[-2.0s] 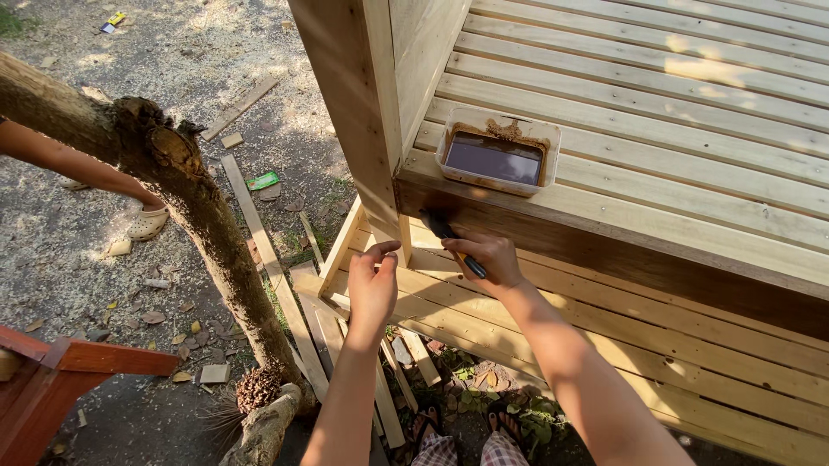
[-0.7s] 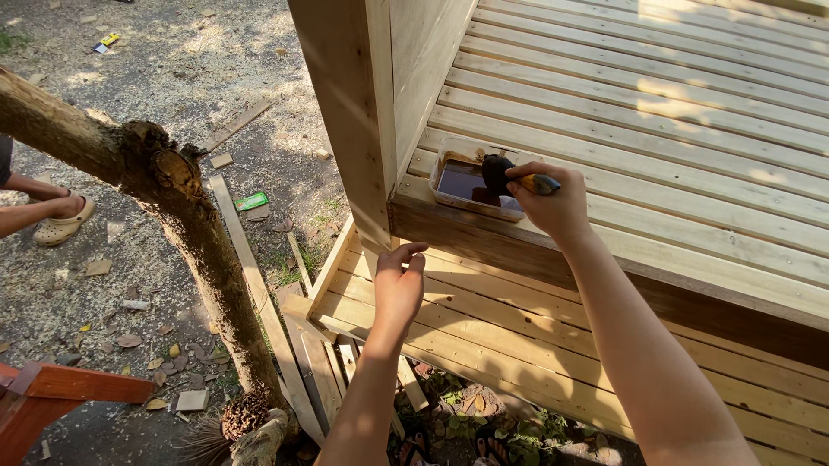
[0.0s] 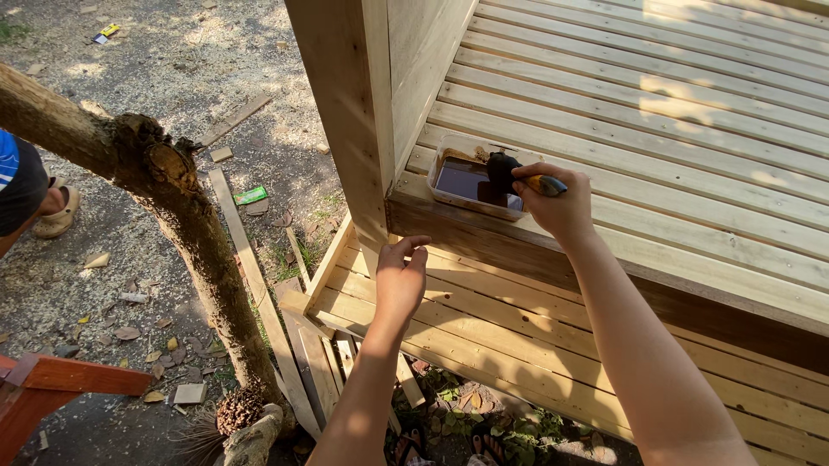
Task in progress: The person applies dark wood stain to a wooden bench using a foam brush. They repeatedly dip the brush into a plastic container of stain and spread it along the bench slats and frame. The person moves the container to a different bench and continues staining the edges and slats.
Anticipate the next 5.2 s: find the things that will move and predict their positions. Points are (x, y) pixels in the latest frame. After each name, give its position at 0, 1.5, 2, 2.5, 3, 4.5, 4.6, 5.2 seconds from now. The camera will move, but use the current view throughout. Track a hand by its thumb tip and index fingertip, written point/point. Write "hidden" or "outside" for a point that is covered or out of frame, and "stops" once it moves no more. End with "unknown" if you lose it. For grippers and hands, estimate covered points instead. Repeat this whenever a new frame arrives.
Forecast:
black brush with yellow and black handle: (523, 179) (451, 267) (447, 270) (489, 272) (533, 282) (445, 271) (470, 279) (470, 276)
left hand: (421, 250)/(426, 239) (394, 272)/(401, 263) (396, 277)/(401, 268) (402, 282)/(407, 273) (411, 278)/(416, 270) (391, 281)/(397, 273) (388, 285)/(394, 275) (384, 281)/(388, 272)
right hand: (514, 183)/(514, 171) (476, 282)/(454, 277) (474, 285)/(454, 279) (494, 286)/(483, 276) (520, 287)/(512, 277) (443, 275)/(435, 271) (455, 277)/(448, 270) (462, 277)/(456, 268)

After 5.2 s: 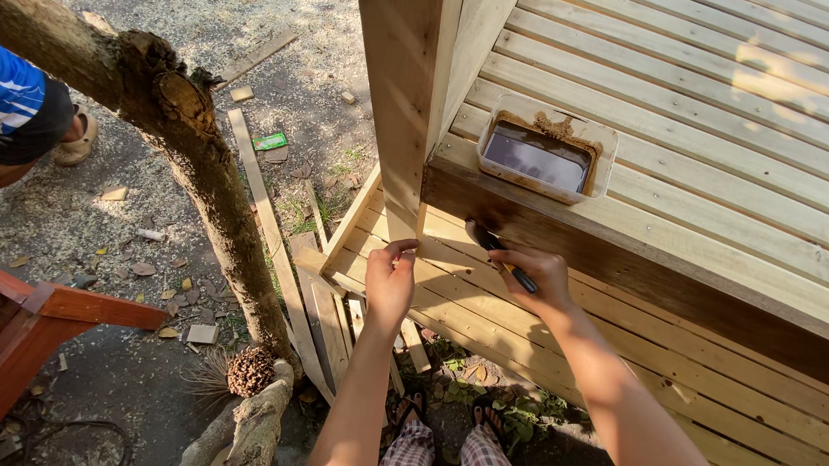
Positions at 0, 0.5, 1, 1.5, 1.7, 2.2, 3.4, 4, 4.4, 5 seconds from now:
black brush with yellow and black handle: (501, 255) (473, 246) (456, 232) (472, 236) (454, 218) (451, 222) (494, 270) (539, 287) (549, 286) (562, 275)
left hand: (409, 251)/(414, 241) (413, 254)/(419, 244) (414, 259)/(421, 249) (412, 252)/(419, 243) (410, 254)/(418, 246) (417, 250)/(423, 240) (443, 260)/(447, 251) (434, 264)/(440, 255) (435, 270)/(442, 260) (442, 253)/(447, 242)
right hand: (493, 254)/(488, 244) (484, 257)/(467, 249) (466, 246)/(461, 237) (466, 236)/(462, 231) (460, 231)/(460, 228) (458, 236)/(451, 228) (516, 286)/(499, 278) (525, 285)/(518, 280) (534, 280)/(528, 278) (539, 266)/(538, 264)

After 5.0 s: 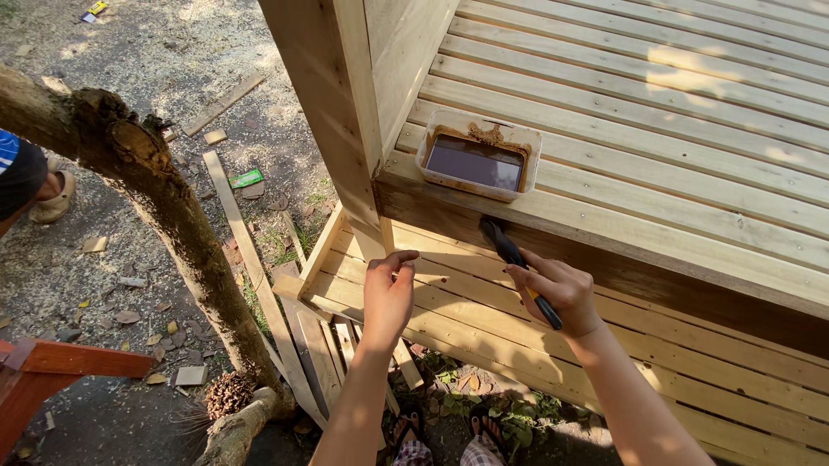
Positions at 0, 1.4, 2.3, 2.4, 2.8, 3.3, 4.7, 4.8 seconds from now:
black brush with yellow and black handle: (519, 269) (598, 315) (588, 307) (608, 311) (582, 315) (580, 313) (429, 256) (467, 265)
left hand: (408, 263)/(413, 252) (450, 266)/(458, 260) (479, 278)/(486, 273) (485, 280)/(493, 274) (467, 278)/(475, 273) (442, 277)/(451, 270) (404, 271)/(411, 265) (415, 272)/(422, 265)
right hand: (499, 264)/(497, 262) (584, 320)/(580, 312) (579, 316)/(577, 305) (585, 308)/(588, 297) (564, 306)/(568, 299) (566, 306)/(570, 300) (442, 255)/(447, 248) (470, 263)/(474, 256)

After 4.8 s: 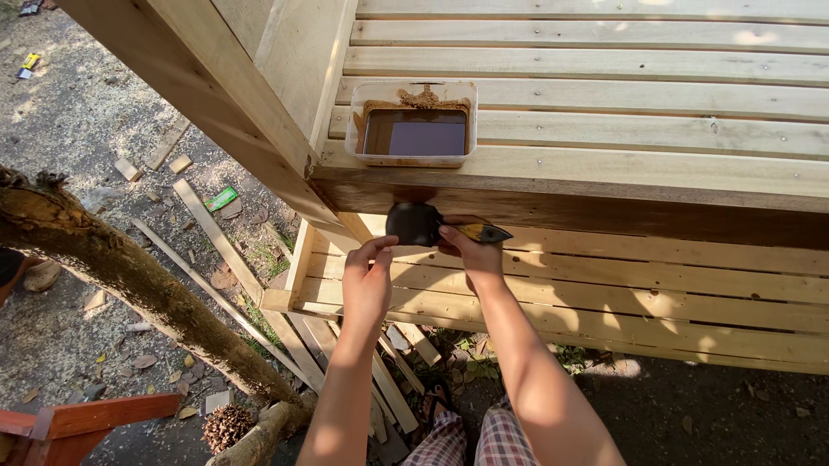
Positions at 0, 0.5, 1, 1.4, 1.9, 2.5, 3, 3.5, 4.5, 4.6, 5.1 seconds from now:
black brush with yellow and black handle: (443, 229) (486, 227) (743, 266) (603, 249) (617, 248) (639, 250) (703, 259) (733, 251) (826, 296) outside (774, 291)
left hand: (387, 250)/(394, 241) (403, 240)/(413, 231) (474, 237)/(484, 230) (528, 247)/(537, 242) (550, 254)/(556, 248) (582, 259)/(587, 256) (612, 258)/(616, 256) (619, 257)/(622, 255) (668, 253)/(671, 251) (670, 253)/(673, 251) (742, 261)/(744, 260)
right hand: (444, 226)/(448, 218) (497, 229)/(500, 220) (755, 264)/(759, 256) (624, 249)/(625, 242) (633, 249)/(640, 238) (660, 258)/(663, 252) (720, 256)/(724, 250) (745, 253)/(749, 246) (817, 300)/outside outside (778, 292)/(796, 278)

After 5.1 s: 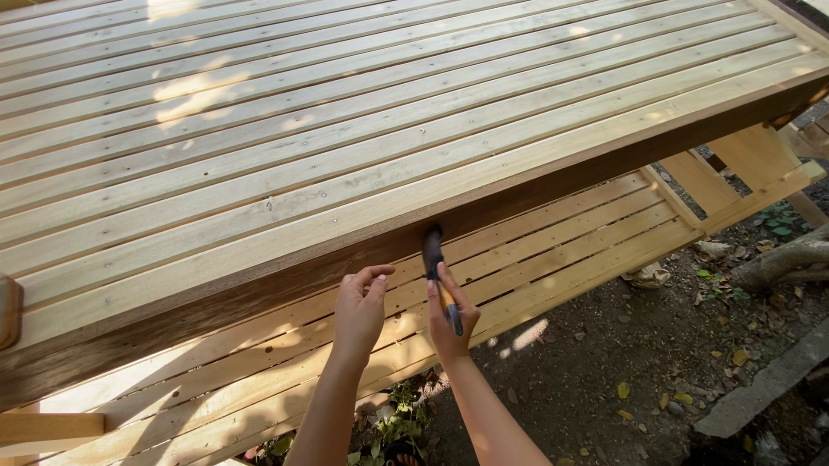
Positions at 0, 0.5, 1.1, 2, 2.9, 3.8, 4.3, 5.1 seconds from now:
black brush with yellow and black handle: (440, 277) (492, 233) (173, 283) (111, 239) outside outside hidden hidden
clear plastic stain container: (5, 312) (5, 312) (5, 312) (46, 292) outside outside hidden outside
left hand: (382, 274)/(392, 270) (387, 252)/(396, 247) (94, 291)/(107, 277) outside outside unknown
right hand: (441, 277)/(449, 261) (482, 232)/(496, 219) (162, 284)/(171, 259) (91, 232)/(121, 212) outside outside unknown

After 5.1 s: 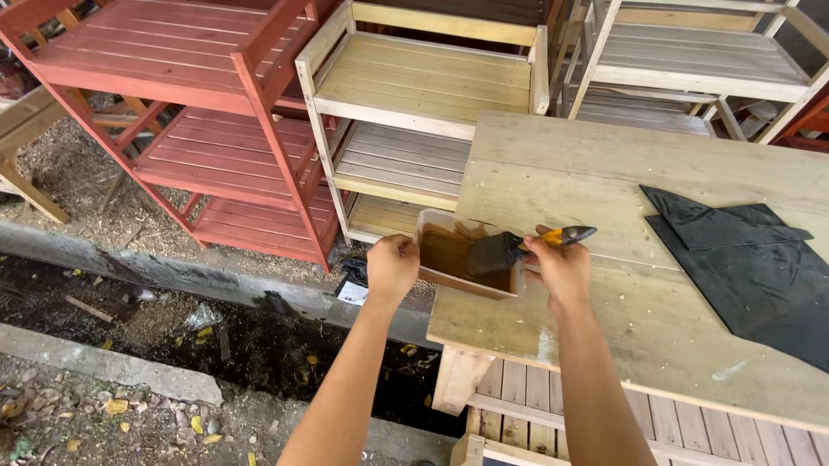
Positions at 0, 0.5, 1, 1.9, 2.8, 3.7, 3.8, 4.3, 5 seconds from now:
black brush with yellow and black handle: (526, 245) (525, 243) (521, 235) (575, 270) (748, 419) outside (817, 431) (640, 289) (415, 189)
clear plastic stain container: (469, 254) (464, 253) (474, 253) (526, 263) (653, 357) (708, 378) (692, 360) (578, 274) (361, 199)
left hand: (411, 244)/(413, 244) (409, 246)/(411, 250) (425, 243)/(424, 246) (488, 259)/(490, 266) (601, 333)/(600, 342) (647, 345)/(645, 352) (633, 329)/(632, 336) (530, 258)/(526, 251) (303, 207)/(313, 209)
right hand: (527, 240)/(534, 230) (530, 235)/(536, 229) (526, 227)/(527, 229) (577, 276)/(583, 275) (776, 419)/(763, 424) outside outside (671, 274)/(656, 284) (413, 177)/(420, 160)

